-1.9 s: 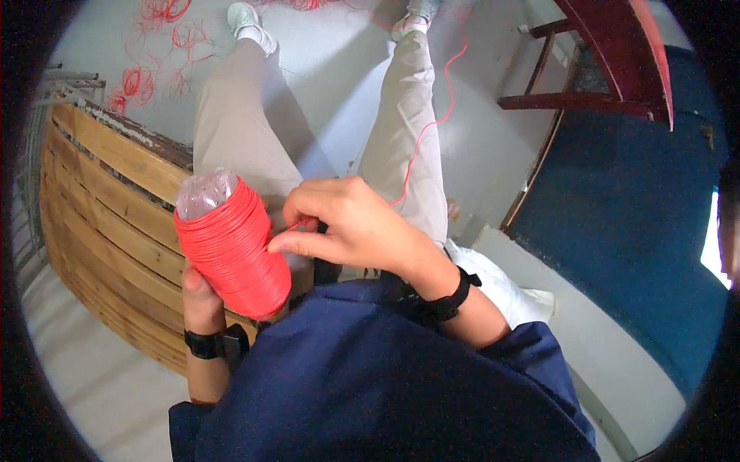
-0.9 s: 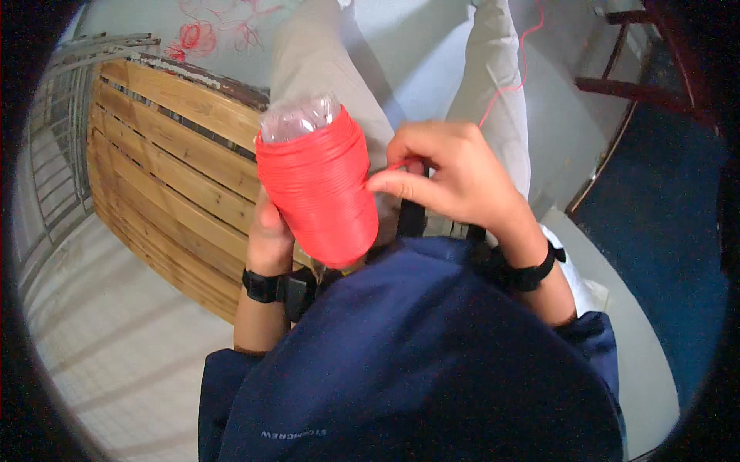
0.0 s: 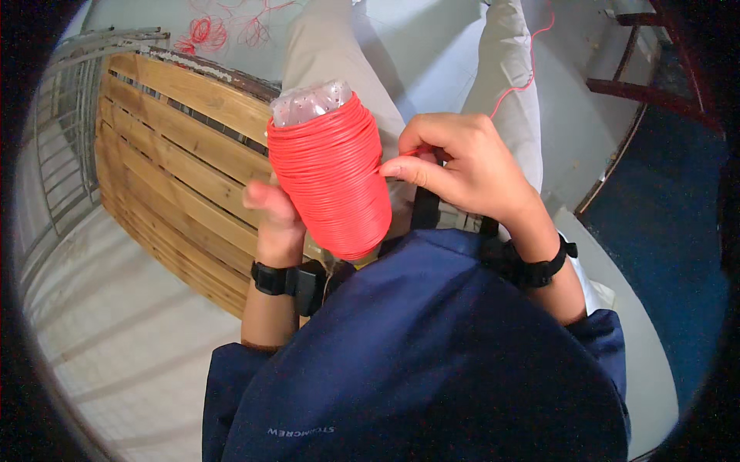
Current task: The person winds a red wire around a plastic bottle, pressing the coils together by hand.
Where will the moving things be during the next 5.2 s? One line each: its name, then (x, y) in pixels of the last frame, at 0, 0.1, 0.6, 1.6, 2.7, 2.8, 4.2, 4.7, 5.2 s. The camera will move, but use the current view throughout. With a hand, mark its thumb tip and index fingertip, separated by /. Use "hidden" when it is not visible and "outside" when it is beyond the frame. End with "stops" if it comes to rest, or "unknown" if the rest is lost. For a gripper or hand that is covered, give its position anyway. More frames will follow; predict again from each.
plastic bottle wrapped in red wire: (331, 173) (333, 175) (330, 170) (317, 176) hidden hidden (324, 181) (311, 190) (315, 177)
long red wire: (502, 98) (501, 99) (501, 99) (495, 98) (479, 83) (478, 82) (490, 144) (551, 164) (565, 156)
left hand: (261, 191)/(324, 121) (265, 193)/(326, 120) (284, 185)/(324, 122) (279, 206)/(323, 132) unknown
right hand: (388, 172)/(418, 160) (389, 174)/(417, 164) (386, 176)/(405, 165) (386, 182)/(413, 171) (380, 187)/(422, 167) (379, 189)/(420, 167) (524, 113)/(535, 113) (597, 131)/(600, 131) (606, 116)/(608, 121)

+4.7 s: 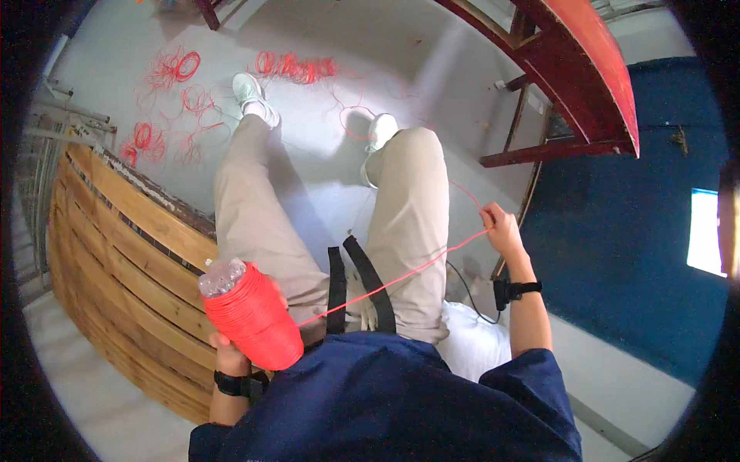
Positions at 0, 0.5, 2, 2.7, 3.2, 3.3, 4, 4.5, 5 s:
plastic bottle wrapped in red wire: (251, 315) (254, 308) (234, 301) (242, 300) (233, 336) (236, 339) (233, 350) (227, 349) (232, 341)
long red wire: (445, 253) (458, 242) (365, 146) (395, 108) (366, 44) (364, 43) (376, 79) (353, 70) (336, 79)
left hand: (223, 337)/(247, 268) (226, 330)/(255, 259) (202, 293)/(257, 283) (201, 314)/(256, 274) (204, 365)/(240, 291) (207, 365)/(244, 296) (209, 382)/(240, 302) (203, 379)/(232, 302) (206, 373)/(241, 297)
right hand: (482, 212)/(485, 211) (488, 196)/(492, 199) (377, 176)/(386, 173) (412, 79)/(410, 79) (382, 16)/(379, 21) (381, 22)/(377, 26) (386, 66)/(408, 81) (346, 40)/(365, 44) (305, 29)/(316, 23)

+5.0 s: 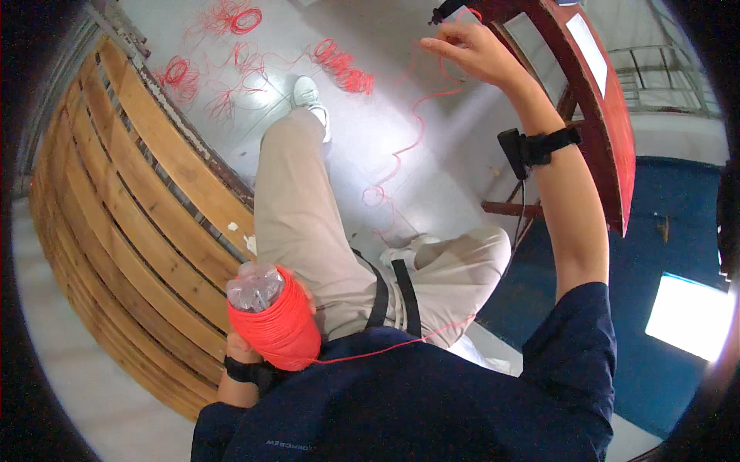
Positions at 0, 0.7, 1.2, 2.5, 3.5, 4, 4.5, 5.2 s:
plastic bottle wrapped in red wire: (273, 316) (262, 337) (251, 330) (316, 262) (346, 274) (338, 280) (347, 288) (338, 279)
long red wire: (425, 98) (413, 121) (367, 171) (400, 318) (377, 278) (371, 293) (371, 302) (399, 291)
left hand: (240, 349)/(286, 271) (234, 370)/(271, 287) (226, 369)/(256, 275) (294, 249)/(321, 221) (338, 282)/(349, 236) (295, 303)/(338, 240) (303, 319)/(358, 239) (282, 313)/(333, 246)
right hand: (431, 47)/(437, 46) (397, 79)/(388, 66) (366, 133)/(363, 123) (437, 335)/(436, 326) (398, 286)/(399, 275) (391, 300)/(397, 292) (385, 315)/(399, 303) (377, 313)/(402, 302)

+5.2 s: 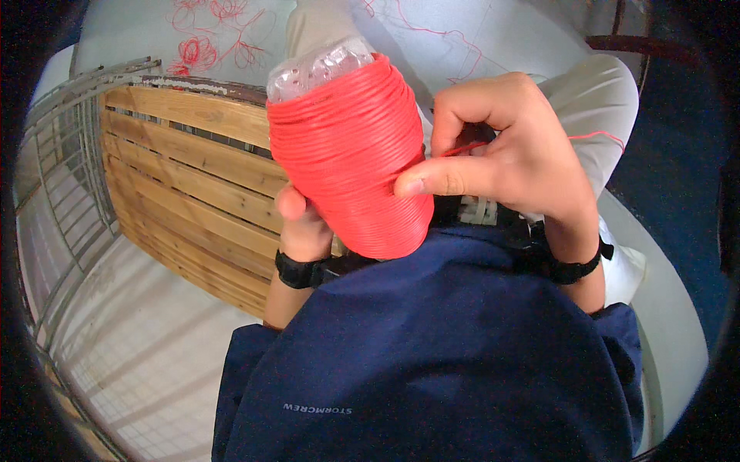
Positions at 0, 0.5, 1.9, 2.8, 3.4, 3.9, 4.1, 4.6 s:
plastic bottle wrapped in red wire: (351, 152) (362, 149) (386, 153) (379, 155) (375, 153) (370, 152) (360, 154) (355, 159)
long red wire: (460, 149) (460, 159) (597, 144) (603, 140) (458, 142) (598, 139) (596, 139) (590, 133)
left hand: (263, 225)/(344, 111) (310, 182)/(369, 100) (350, 163)/(383, 97) (306, 166)/(386, 103) (308, 161)/(380, 104) (289, 178)/(368, 98) (282, 180)/(364, 103) (247, 208)/(350, 97)
right hand: (410, 193)/(457, 167) (412, 196)/(454, 168) (444, 195)/(425, 166) (438, 179)/(460, 156) (424, 162)/(453, 143) (414, 164)/(452, 144) (411, 168)/(449, 145) (411, 174)/(446, 144)

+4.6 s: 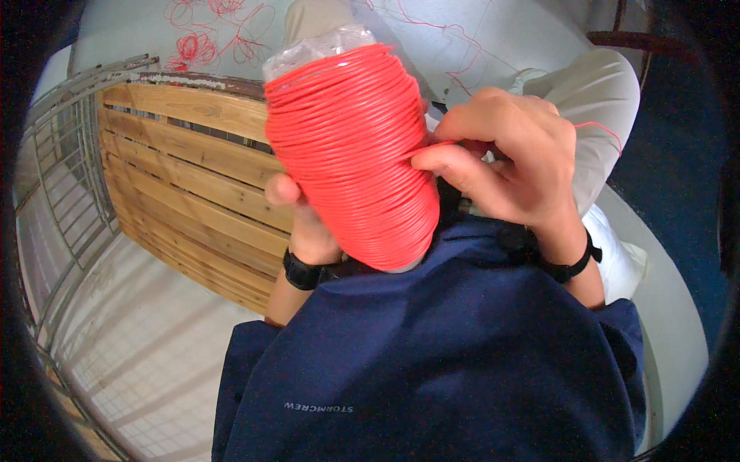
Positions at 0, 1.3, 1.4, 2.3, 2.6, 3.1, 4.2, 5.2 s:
plastic bottle wrapped in red wire: (353, 150) (364, 137) (365, 135) (377, 125) (363, 125) (371, 127) (369, 125) (364, 131)
long red wire: (592, 125) (577, 125) (577, 123) (571, 117) (575, 126) (574, 128) (568, 138) (579, 151)
left hand: (244, 201)/(348, 88) (286, 141)/(368, 94) (289, 136)/(371, 93) (314, 109)/(380, 88) (272, 102)/(382, 69) (285, 99)/(373, 76) (295, 90)/(372, 78) (279, 106)/(388, 72)
right hand: (410, 165)/(446, 134) (415, 144)/(442, 132) (416, 134)/(440, 127) (419, 129)/(434, 119) (417, 120)/(451, 102) (416, 116)/(451, 102) (409, 121)/(433, 106) (423, 131)/(455, 120)

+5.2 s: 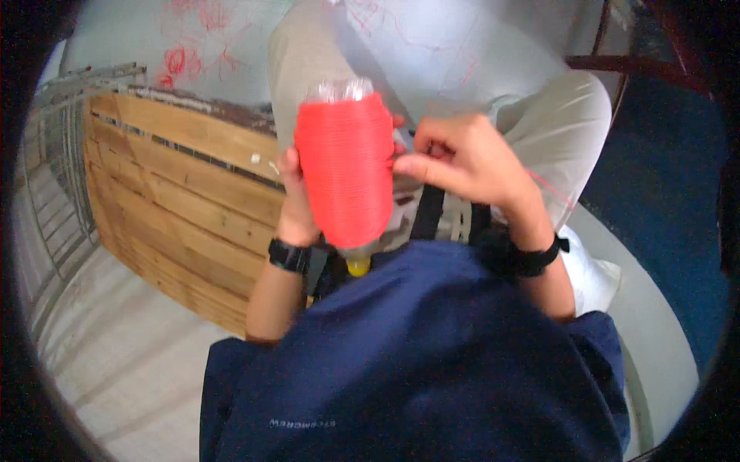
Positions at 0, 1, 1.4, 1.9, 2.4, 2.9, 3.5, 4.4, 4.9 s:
plastic bottle wrapped in red wire: (346, 170) (343, 176) (338, 163) (337, 158) (347, 152) (342, 160) (339, 157) (338, 152) (342, 148)
long red wire: (549, 187) (550, 200) (552, 188) (553, 184) (556, 183) (547, 179) (547, 179) (543, 177) (536, 174)
left hand: (267, 145)/(370, 110) (295, 167)/(345, 142) (291, 154)/(351, 135) (281, 151)/(338, 130) (281, 133)/(362, 108) (278, 148)/(353, 120) (270, 150)/(349, 121) (274, 150)/(360, 113) (289, 141)/(344, 116)
right hand: (401, 171)/(432, 159) (394, 172)/(415, 164) (389, 151)/(409, 137) (398, 150)/(420, 138) (403, 145)/(421, 135) (397, 148)/(415, 139) (393, 144)/(411, 138) (388, 138)/(412, 142) (382, 139)/(398, 138)

